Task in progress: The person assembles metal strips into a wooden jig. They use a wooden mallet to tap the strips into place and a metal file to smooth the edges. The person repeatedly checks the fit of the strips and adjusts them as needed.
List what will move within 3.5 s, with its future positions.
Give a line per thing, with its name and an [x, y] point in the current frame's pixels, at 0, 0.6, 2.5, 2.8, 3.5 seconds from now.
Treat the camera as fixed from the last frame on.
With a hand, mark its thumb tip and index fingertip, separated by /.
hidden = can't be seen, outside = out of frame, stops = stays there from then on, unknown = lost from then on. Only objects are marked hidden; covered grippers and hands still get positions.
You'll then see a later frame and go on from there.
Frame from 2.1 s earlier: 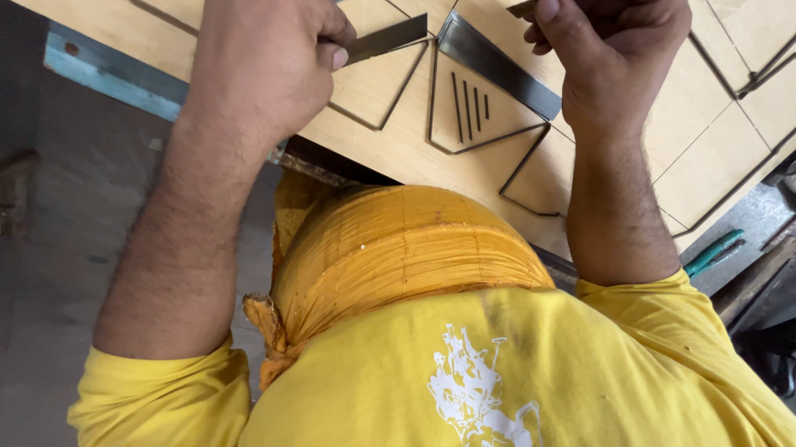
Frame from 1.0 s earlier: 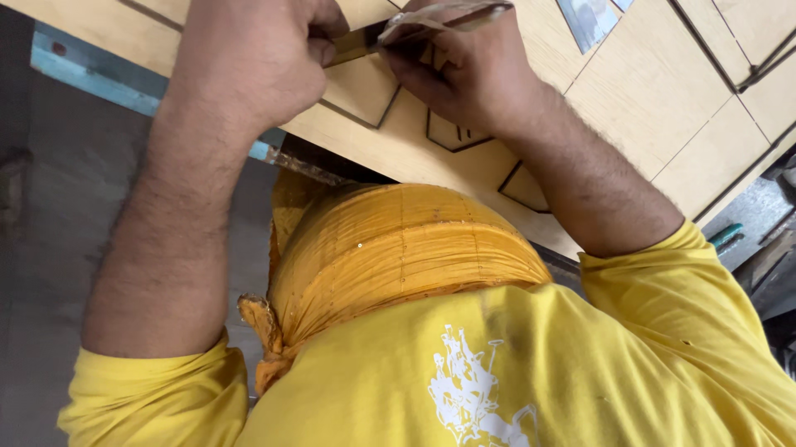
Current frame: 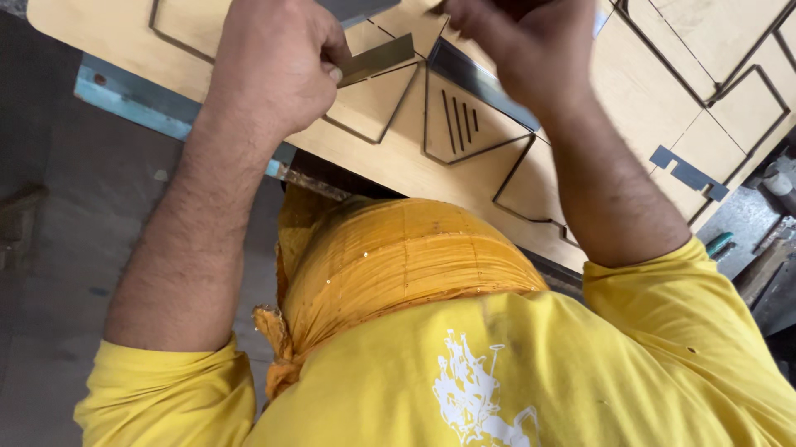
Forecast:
short plain metal strip: [371, 61] [359, 65] hidden [341, 4] [371, 63]
thin metal file with red wrapped handle: [416, 44] [409, 30] hidden outside hidden

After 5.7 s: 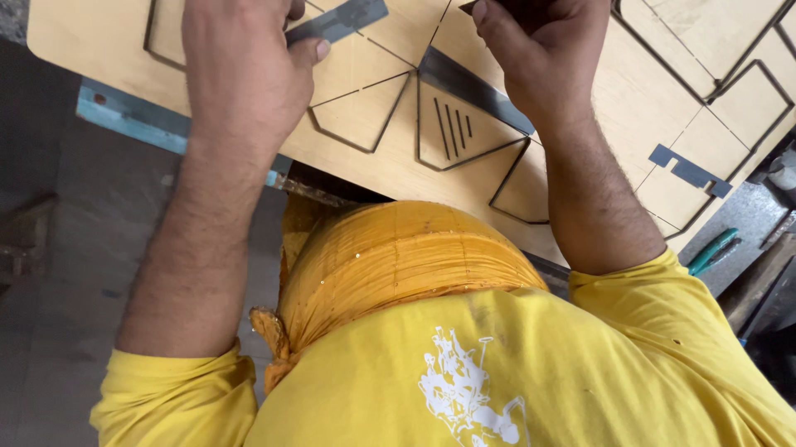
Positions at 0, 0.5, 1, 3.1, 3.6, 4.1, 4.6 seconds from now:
short plain metal strip: [336, 22] [369, 66] [369, 74] [367, 61] [365, 24] outside [366, 3]
thin metal file with red wrapped handle: [470, 6] hidden hidden hidden [633, 6] [670, 24] [675, 44]
left hand: [317, 35]/[296, 15] [341, 68]/[340, 64] [340, 83]/[344, 74] [331, 64]/[339, 54] unknown
right hand: [483, 1]/[487, 6] [480, 21]/[476, 29] unknown

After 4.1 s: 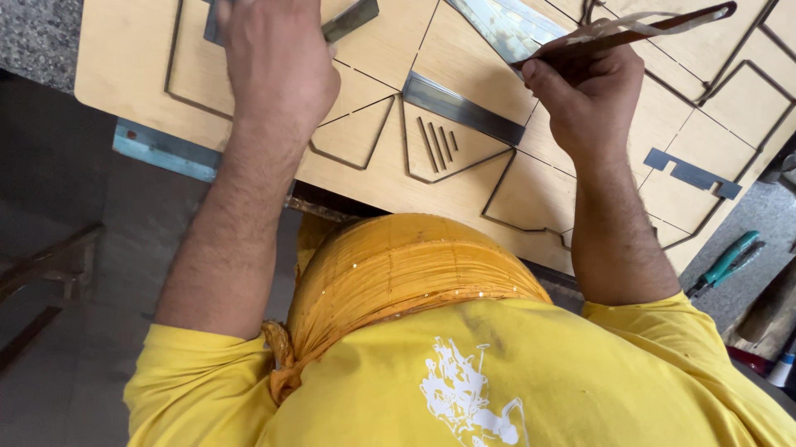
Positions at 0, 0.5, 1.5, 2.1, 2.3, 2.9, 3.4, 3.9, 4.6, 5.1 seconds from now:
short plain metal strip: [346, 21] [350, 38] outside outside outside outside [506, 97] [546, 292] [705, 380] [708, 315]
thin metal file with red wrapped handle: [622, 36] [635, 53] [658, 61] [615, 56] [615, 57] [617, 58] [617, 83] stops
notched metal strip: [693, 174] [693, 174] [693, 174] [693, 174] [693, 174] [693, 174] [693, 174] [693, 174] [693, 174] [682, 186]
left hand: [328, 42]/outside [322, 71]/[314, 47] [354, 23]/outside [355, 12]/outside [353, 9]/[327, 0] [358, 9]/outside [479, 126]/[474, 115] [541, 276]/[571, 247] [700, 360]/[709, 359] [687, 194]/[699, 174]
right hand: [527, 61]/[538, 52] [551, 77]/[562, 67] [570, 83]/[580, 80] [602, 106]/[625, 76] [600, 104]/[617, 88] [603, 105]/[614, 97] [458, 168]/[502, 136] [518, 305]/[537, 291] [679, 373]/[693, 366] [704, 329]/[718, 325]

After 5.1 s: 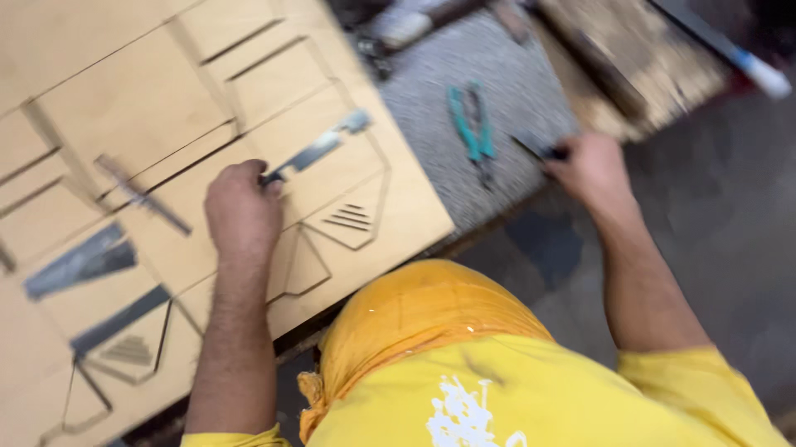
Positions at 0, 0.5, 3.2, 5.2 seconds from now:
short plain metal strip: [537, 151] [535, 125] [72, 239] hidden
notched metal strip: [313, 150] [314, 142] [6, 244] hidden
wooden block mallet: hidden hidden [29, 165] [285, 161]
left hand: [275, 178]/[261, 161] [281, 174]/[263, 156] outside unknown
right hand: [546, 167]/[557, 148] [539, 148]/[553, 130] [17, 185]/[8, 81] [269, 204]/[316, 129]

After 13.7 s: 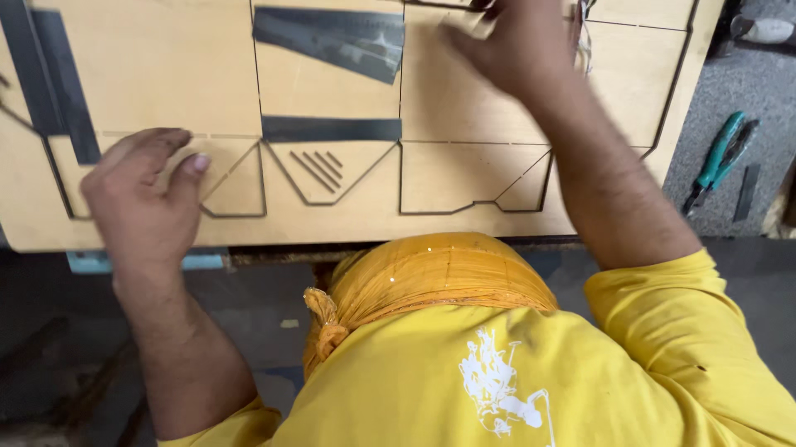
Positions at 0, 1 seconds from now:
bunch of metal strips: [331, 40] [345, 54]
left hand: [198, 155]/[182, 134] [310, 60]/[295, 34]
right hand: [424, 53]/outside [377, 68]/[393, 46]

